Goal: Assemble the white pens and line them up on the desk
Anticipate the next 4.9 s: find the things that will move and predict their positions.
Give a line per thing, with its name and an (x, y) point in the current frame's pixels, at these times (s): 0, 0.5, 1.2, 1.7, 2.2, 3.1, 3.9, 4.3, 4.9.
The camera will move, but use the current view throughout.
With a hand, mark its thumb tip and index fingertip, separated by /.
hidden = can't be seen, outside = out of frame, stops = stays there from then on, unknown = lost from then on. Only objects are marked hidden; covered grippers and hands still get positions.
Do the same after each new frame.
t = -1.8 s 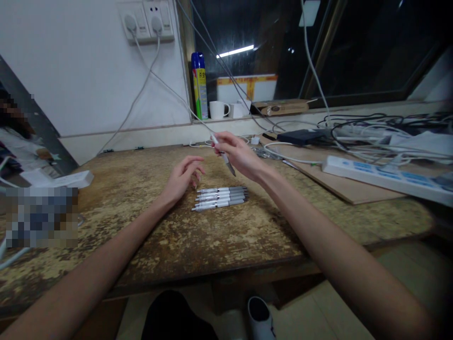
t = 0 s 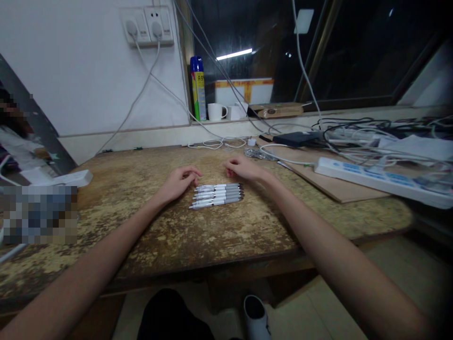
white pen with grey grip: (218, 186) (218, 186) (215, 185) (211, 173) stops
white pen with grey grip: (218, 190) (218, 190) (215, 189) (211, 175) stops
white pen with grey grip: (217, 194) (217, 194) (215, 192) (212, 178) stops
white pen with grey grip: (217, 197) (217, 197) (216, 196) (212, 182) stops
white pen with grey grip: (217, 202) (217, 202) (216, 201) (212, 186) stops
left hand: (197, 176)/(203, 178) (198, 179)/(203, 182) (195, 176)/(197, 172) (195, 165)/(194, 165) (186, 164)/(189, 162) (189, 174)/(192, 183) stops
right hand: (224, 166)/(229, 176) (227, 169)/(230, 176) (228, 173)/(223, 170) (224, 163)/(219, 160) (233, 157)/(227, 156) (237, 170)/(231, 174) stops

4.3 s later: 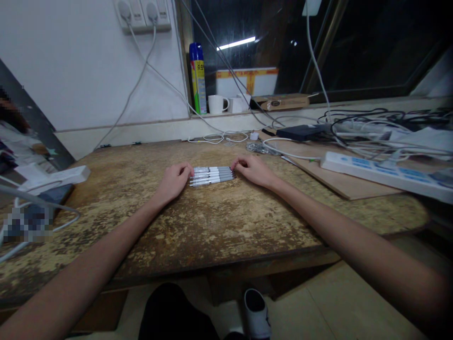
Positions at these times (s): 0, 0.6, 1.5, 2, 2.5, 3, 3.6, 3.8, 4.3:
white pen with grey grip: (212, 182) (212, 182) (214, 184) (216, 173) (220, 168) (215, 168) stops
left hand: (189, 169)/(193, 178) (190, 169)/(194, 178) (212, 187)/(211, 186) (218, 176)/(214, 175) (217, 169)/(213, 176) (209, 169)/(206, 182) (208, 169)/(206, 183) (212, 173)/(211, 177) (213, 174)/(215, 175)
right hand: (237, 166)/(231, 170) (237, 165)/(231, 170) (230, 183)/(227, 181) (232, 173)/(223, 172) (233, 166)/(230, 170) (230, 171)/(225, 170) (220, 169)/(219, 172) stops

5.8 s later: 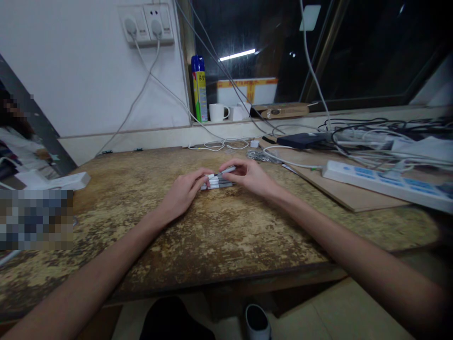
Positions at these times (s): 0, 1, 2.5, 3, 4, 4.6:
white pen with grey grip: (215, 175) (211, 174) (208, 167) stops
left hand: (209, 178)/(215, 182) (205, 178)/(214, 173) (198, 174)/(200, 171) stops
right hand: (222, 177)/(220, 173) (225, 169)/(227, 177) (231, 165)/(231, 165) (232, 164)/(232, 167) (236, 159)/(234, 167) (237, 158)/(236, 166)

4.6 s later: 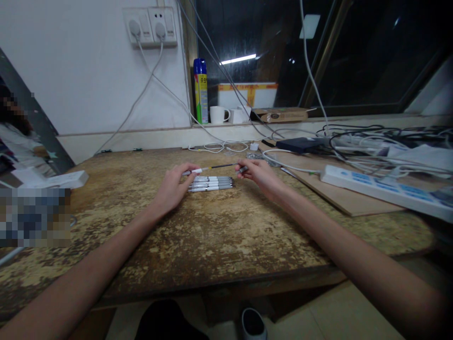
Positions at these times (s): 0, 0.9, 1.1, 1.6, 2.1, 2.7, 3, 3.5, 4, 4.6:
white pen with grey grip: (207, 169) (207, 169) (207, 169) (207, 168) (211, 174) (210, 174) (208, 174) (210, 174) (213, 177) (213, 179)
left hand: (197, 174)/(201, 172) (198, 173)/(201, 171) (198, 173)/(201, 171) (198, 172)/(202, 171) (206, 178)/(209, 174) (207, 179)/(210, 175) (203, 177)/(207, 174) (206, 178)/(209, 175) (210, 180)/(215, 178) (212, 183)/(217, 180)
right hand: (237, 161)/(236, 168) (236, 161)/(236, 172) (235, 161)/(236, 172) (235, 160)/(235, 170) (225, 170)/(225, 174) (229, 166)/(227, 174) (235, 164)/(231, 164) (231, 165)/(229, 165) (220, 178)/(220, 175) (223, 174)/(220, 174)

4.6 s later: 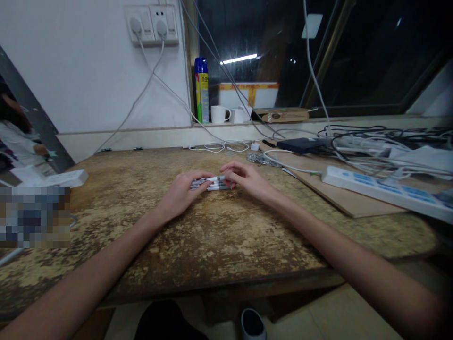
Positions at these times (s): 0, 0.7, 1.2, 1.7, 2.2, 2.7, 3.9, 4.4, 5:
white pen with grey grip: (214, 178) (214, 179) (214, 180) (214, 180) (216, 182) (206, 174) (234, 161) (235, 161) (238, 161)
left hand: (213, 183)/(218, 180) (214, 183)/(219, 181) (215, 183)/(220, 181) (215, 184)/(220, 182) (216, 186)/(220, 182) (210, 172)/(207, 168) (204, 170)/(209, 173) stops
right hand: (224, 174)/(221, 174) (223, 176)/(219, 176) (223, 175)/(219, 177) (222, 175)/(219, 177) (223, 173)/(218, 176) (215, 180)/(209, 177) (252, 137)/(252, 139) (255, 133)/(252, 139) (256, 134)/(252, 137)

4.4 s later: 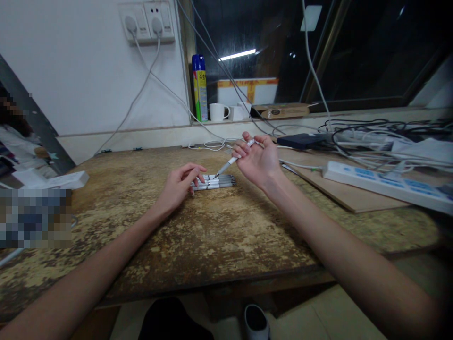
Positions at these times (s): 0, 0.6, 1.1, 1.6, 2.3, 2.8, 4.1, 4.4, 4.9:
white pen with grey grip: (234, 159) (237, 158) (236, 159) (237, 158) (237, 159) (237, 160) (210, 171) (213, 177) (219, 209)
left hand: (202, 169)/(207, 173) (203, 171)/(208, 175) (203, 171)/(209, 175) (203, 172)/(209, 175) (204, 172)/(209, 176) (204, 172)/(210, 176) (205, 171)/(201, 171) (204, 179)/(203, 179) (207, 218)/(208, 214)
right hand: (254, 130)/(250, 136) (255, 131)/(251, 134) (253, 130)/(249, 133) (253, 129)/(249, 132) (252, 130)/(248, 131) (252, 130)/(247, 131) (213, 164)/(216, 175) (225, 178)/(227, 186) (232, 214)/(228, 211)

